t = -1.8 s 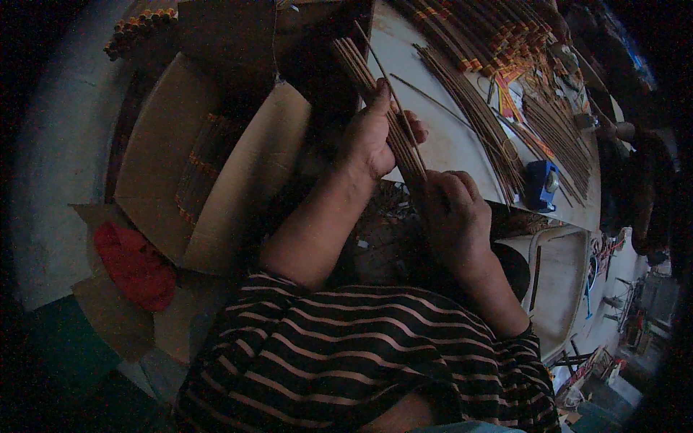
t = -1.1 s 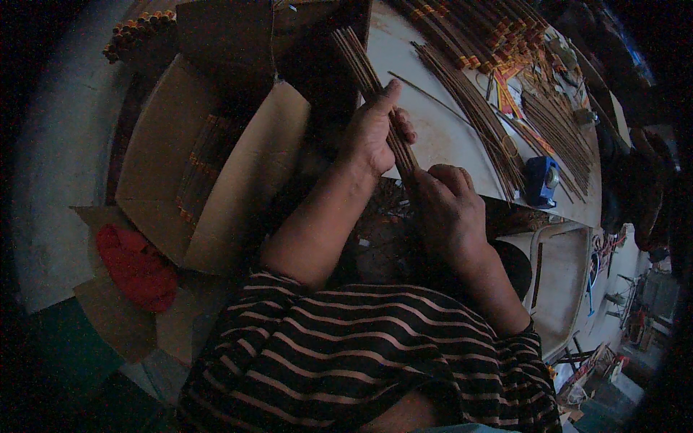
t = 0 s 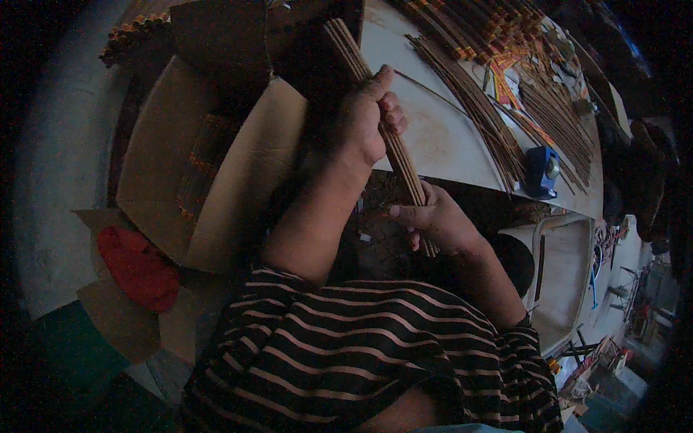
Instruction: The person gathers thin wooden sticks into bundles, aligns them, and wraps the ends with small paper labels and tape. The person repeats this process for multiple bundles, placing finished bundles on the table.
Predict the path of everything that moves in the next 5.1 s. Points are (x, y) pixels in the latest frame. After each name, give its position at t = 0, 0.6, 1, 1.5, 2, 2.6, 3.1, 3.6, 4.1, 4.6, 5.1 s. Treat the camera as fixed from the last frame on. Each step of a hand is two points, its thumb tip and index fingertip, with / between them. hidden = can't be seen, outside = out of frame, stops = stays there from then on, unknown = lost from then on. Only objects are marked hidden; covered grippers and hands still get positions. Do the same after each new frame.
bundle of thin brown wooden sticks: (388, 131) (473, 88) (448, 63) (389, 120) (388, 124) (389, 131) (388, 123) (389, 119) (383, 122) (398, 104) (474, 83)
left hand: (388, 70)/(381, 94) (512, 113)/(494, 90) (494, 81)/(466, 84) (392, 56)/(383, 83) (392, 62)/(384, 83) (385, 61)/(375, 80) (385, 61)/(379, 84) (391, 62)/(384, 79) (379, 56)/(372, 80) (425, 74)/(413, 87) (517, 102)/(502, 107)
right hand: (392, 208)/(401, 195) (419, 125)/(422, 108) (409, 135)/(416, 123) (398, 196)/(409, 191) (396, 198)/(407, 196) (394, 208)/(399, 203) (394, 198)/(407, 194) (401, 188)/(415, 187) (398, 200)/(410, 196) (415, 183)/(427, 174) (447, 124)/(437, 109)

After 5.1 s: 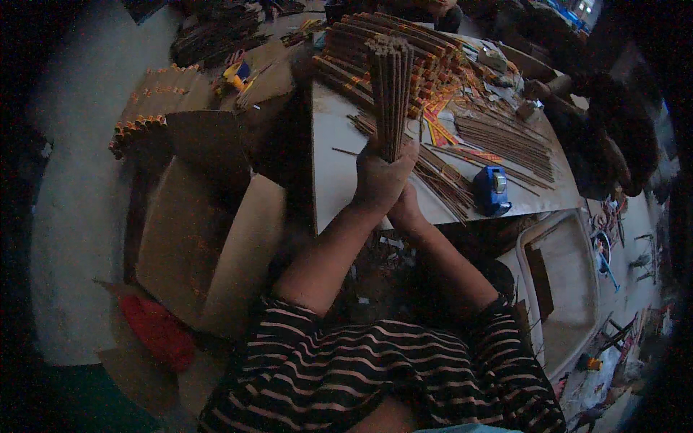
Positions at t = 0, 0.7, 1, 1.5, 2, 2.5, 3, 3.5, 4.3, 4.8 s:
bundle of thin brown wooden sticks: (390, 141) (393, 141) (365, 148) (355, 164) (351, 171) (366, 170) (446, 233) (447, 226) (451, 223) (436, 215)
left hand: (420, 143)/(409, 152) (412, 147)/(406, 154) (392, 144)/(378, 155) (397, 180)/(387, 189) (399, 202)/(390, 208) (410, 215)/(398, 222) (439, 295)/(432, 287) (440, 261)/(433, 244) (438, 252)/(435, 231) (416, 241)/(409, 228)
right hand: (384, 181)/(375, 171) (378, 183)/(373, 171) (370, 230)/(376, 228) (364, 240)/(376, 213) (360, 258)/(372, 234) (362, 271)/(369, 237) (433, 220)/(425, 222) (444, 199)/(453, 210) (439, 195)/(449, 216) (515, 97)/(510, 104)

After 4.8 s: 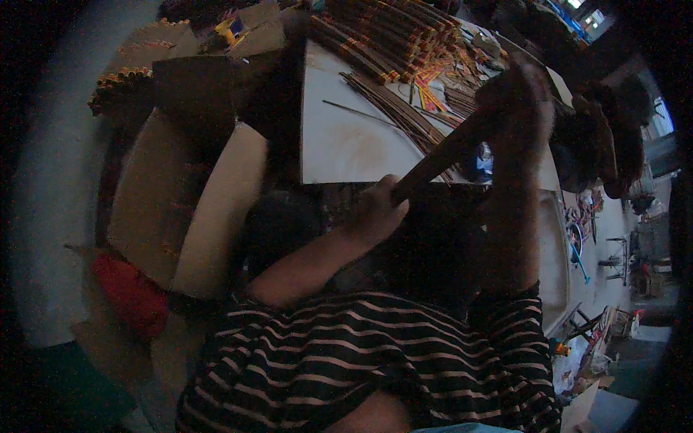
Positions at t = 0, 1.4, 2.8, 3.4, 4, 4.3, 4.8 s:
bundle of thin brown wooden sticks: (431, 167) (333, 146) stops
red and yellow paper label: hidden hidden (434, 98) (445, 92) (439, 98) (450, 121) (453, 133)
left hand: (404, 196)/(397, 184) (361, 165)/(357, 167) stops
right hand: (518, 66)/(512, 72) (442, 99)/(446, 94) (445, 95)/(446, 94) (454, 110)/(450, 104) (454, 106)/(450, 102) (463, 112)/(460, 110) (450, 117)/(460, 122)

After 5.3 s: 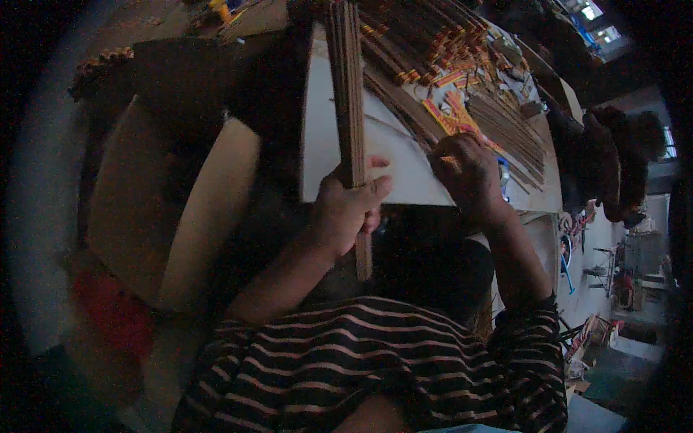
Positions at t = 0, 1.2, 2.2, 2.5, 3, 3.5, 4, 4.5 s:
bundle of thin brown wooden sticks: (354, 152) (348, 228) (365, 105) (369, 104) (410, 224) (409, 263) (404, 273) (399, 279)
red and yellow paper label: (446, 161) (416, 267) (449, 233) (444, 228) (441, 251) (418, 289) (399, 283) (393, 289)
left hand: (388, 181)/(385, 169) (385, 226)/(393, 216) (376, 114)/(369, 115) (380, 121)/(371, 119) (409, 264)/(400, 246) (403, 306)/(403, 281) (392, 311)/(388, 281) (390, 313)/(388, 288)
right hand: (439, 160)/(442, 153) (426, 272)/(422, 274) (459, 238)/(457, 242) (451, 234)/(449, 238) (453, 259)/(447, 258) (426, 296)/(423, 292) (403, 290)/(410, 290) (397, 294)/(403, 295)

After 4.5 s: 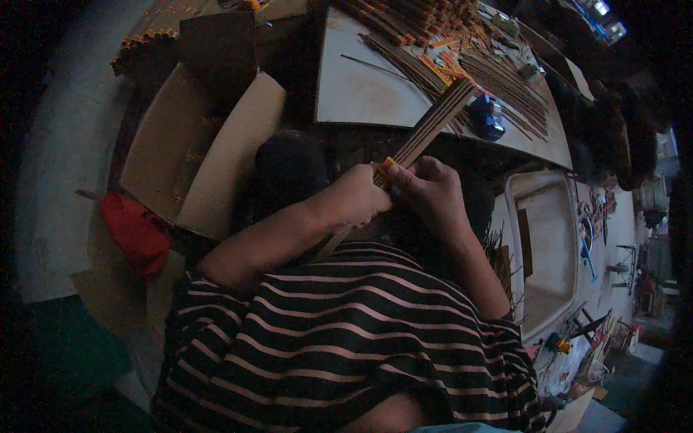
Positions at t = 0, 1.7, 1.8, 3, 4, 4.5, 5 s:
bundle of thin brown wooden sticks: (397, 165) (397, 190) (399, 189) (396, 178) (414, 184) (427, 199) (429, 207)
red and yellow paper label: (390, 167) (391, 189) (393, 189) (392, 182) (402, 198) (410, 215) (412, 225)
left hand: (391, 202)/(391, 186) (400, 222)/(396, 211) (401, 219)/(397, 210) (384, 174)/(391, 198) (392, 189)/(386, 156) (404, 200)/(411, 213) (412, 207)/(415, 221)
right hand: (393, 168)/(402, 179) (395, 193)/(400, 183) (396, 193)/(401, 182) (394, 193)/(404, 191) (405, 205)/(393, 193) (410, 226)/(399, 192) (406, 236)/(403, 198)

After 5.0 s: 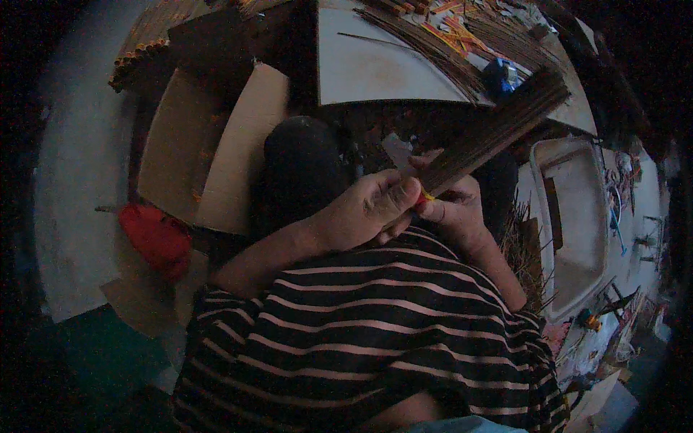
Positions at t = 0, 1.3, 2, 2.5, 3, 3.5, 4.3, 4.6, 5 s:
bundle of thin brown wooden sticks: (440, 178) (422, 167) (428, 161) (444, 173) (444, 171) (444, 163) (441, 151) (436, 141) (431, 139)
red and yellow paper label: (422, 199) (415, 181) (423, 173) (433, 190) (415, 172) (411, 165) (421, 171) (424, 158) (423, 148)
left hand: (418, 178)/(427, 194) (404, 170)/(409, 198) (412, 169)/(417, 190) (426, 174)/(423, 214) (426, 174)/(415, 215) (422, 175)/(412, 191) (418, 184)/(421, 139) (412, 174)/(418, 137) (404, 167)/(416, 130)
right hand: (417, 211)/(411, 170) (416, 182)/(431, 177) (421, 183)/(415, 173) (433, 201)/(423, 177) (432, 180)/(432, 168) (430, 170)/(433, 156) (428, 151)/(431, 141) (430, 137)/(430, 137) (425, 136)/(427, 134)

